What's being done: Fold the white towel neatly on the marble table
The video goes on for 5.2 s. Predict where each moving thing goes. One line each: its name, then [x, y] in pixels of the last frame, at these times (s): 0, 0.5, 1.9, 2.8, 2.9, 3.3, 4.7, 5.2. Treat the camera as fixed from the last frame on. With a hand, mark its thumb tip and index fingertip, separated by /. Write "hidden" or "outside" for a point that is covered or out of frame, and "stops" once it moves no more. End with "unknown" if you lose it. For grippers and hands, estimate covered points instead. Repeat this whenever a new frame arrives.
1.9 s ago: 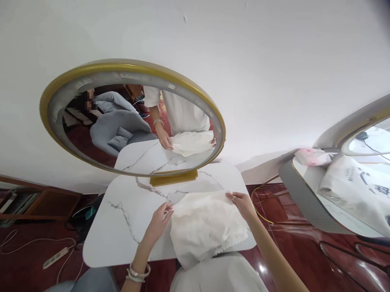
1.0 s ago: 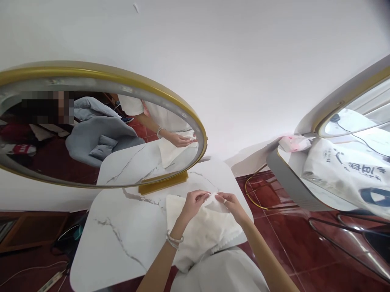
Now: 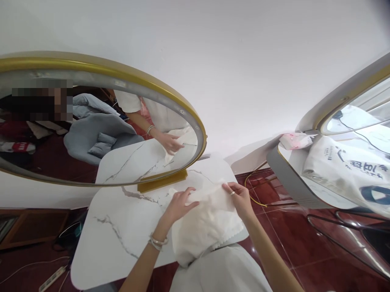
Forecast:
white towel: [207, 223] [209, 195] [205, 206] [206, 193] [207, 193] [215, 196] [218, 211] [205, 214]
left hand: [198, 202]/[196, 193] [171, 192]/[167, 195] [187, 192]/[188, 184] [196, 167]/[192, 166] [200, 166]/[195, 164] [215, 175]/[214, 164] [222, 233]/[219, 213] [182, 187]/[183, 181]
right hand: [224, 185]/[224, 189] [235, 163]/[236, 162] [208, 189]/[207, 176] [202, 169]/[203, 160] [206, 167]/[207, 158] [219, 178]/[219, 167] [231, 216]/[231, 202] [217, 188]/[216, 185]

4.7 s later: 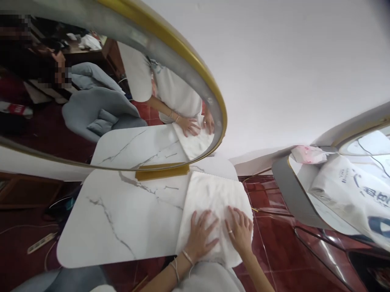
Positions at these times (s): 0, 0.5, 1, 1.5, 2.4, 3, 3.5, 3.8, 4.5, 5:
white towel: [215, 213] [201, 213] [172, 214] [149, 219] [146, 229] [165, 219] [130, 217] [127, 211] [112, 209] [108, 235]
left hand: [216, 235]/[217, 215] [181, 181]/[183, 175] [170, 186]/[166, 175] [150, 191]/[146, 179] [145, 238]/[143, 221] [173, 240]/[169, 217] [127, 195]/[125, 184] [123, 187]/[123, 178] [103, 186]/[100, 178] [104, 246]/[92, 235]
right hand: [227, 219]/[230, 205] [218, 189]/[216, 185] [174, 188]/[175, 175] [153, 194]/[152, 182] [146, 218]/[146, 206] [173, 197]/[180, 191] [136, 194]/[132, 189] [130, 185]/[131, 175] [109, 186]/[109, 175] [108, 238]/[100, 224]

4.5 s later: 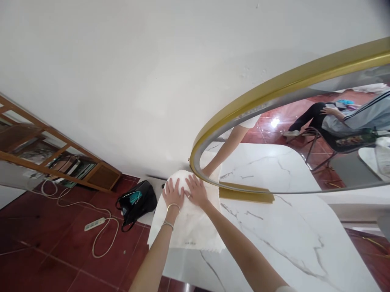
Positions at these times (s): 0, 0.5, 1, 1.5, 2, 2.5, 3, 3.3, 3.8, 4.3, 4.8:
white towel: [188, 215] [192, 245] [192, 209] [184, 249] [233, 245] [222, 230] [216, 231] [254, 236] [251, 237] [260, 242] [284, 252]
left hand: [181, 189]/[178, 180] [183, 255]/[178, 239] [187, 195]/[184, 184] [167, 248]/[159, 235] [218, 241]/[218, 225] [210, 215]/[210, 202] [198, 221]/[194, 210] [237, 218]/[232, 205] [232, 223]/[229, 210] [241, 229]/[236, 216] [261, 212]/[252, 208]
right hand: [186, 191]/[186, 180] [192, 248]/[187, 229] [193, 189]/[193, 179] [174, 251]/[168, 231] [227, 269]/[226, 242] [217, 229]/[218, 209] [212, 237]/[207, 219] [256, 229]/[250, 215] [261, 213]/[261, 204] [271, 221]/[266, 215] [305, 247]/[301, 238]

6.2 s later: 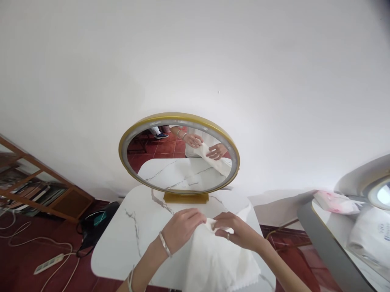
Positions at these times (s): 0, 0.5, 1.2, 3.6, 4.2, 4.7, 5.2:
white towel: [218, 255] [199, 234] [206, 185] [201, 194] [195, 132] [188, 199] [181, 167]
left hand: [200, 219]/[204, 227] [175, 203]/[178, 211] [174, 167]/[177, 162] [189, 195]/[192, 198] [164, 138]/[167, 133] [173, 199]/[173, 198] [160, 171]/[159, 170]
right hand: [217, 232]/[216, 234] [244, 235]/[243, 231] [258, 180]/[259, 179] unknown

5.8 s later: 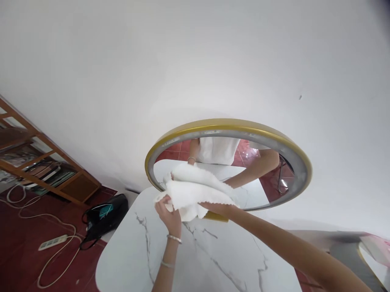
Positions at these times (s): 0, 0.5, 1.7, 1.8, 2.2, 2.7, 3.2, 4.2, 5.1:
white towel: [192, 197] [196, 199] [169, 193] [182, 203] [198, 212] [172, 135] [198, 207] [197, 218] [217, 243]
left hand: [173, 202]/[171, 200] [177, 200]/[177, 196] [157, 191]/[157, 193] [175, 205]/[174, 207] [186, 209]/[185, 207] [161, 161]/[150, 151] [192, 216]/[193, 213] [189, 222]/[190, 219] [203, 231]/[206, 225]
right hand: [207, 193]/[202, 194] [205, 200]/[204, 202] unknown

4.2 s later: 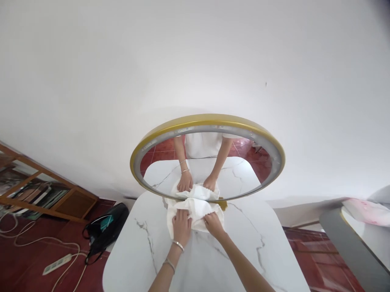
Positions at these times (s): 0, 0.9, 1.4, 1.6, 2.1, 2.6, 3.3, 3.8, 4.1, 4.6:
white towel: [196, 213] [217, 233] [208, 233] [211, 234] [213, 234] [215, 235] [219, 237] [235, 240] outside [241, 245]
left hand: [189, 218]/[189, 215] [202, 224]/[204, 218] [187, 221]/[187, 213] [189, 214]/[189, 207] [187, 212]/[188, 210] [186, 213]/[187, 213] [185, 218]/[186, 218] [184, 238]/[184, 235] [179, 284]/[182, 281] [221, 225]/[220, 209]
right hand: [206, 219]/[203, 222] [233, 230]/[234, 224] [230, 227]/[224, 221] [232, 217]/[226, 208] [231, 206]/[232, 211] [237, 212]/[239, 213] [251, 212]/[253, 215] [306, 243]/[318, 247] outside [261, 227]/[264, 212]

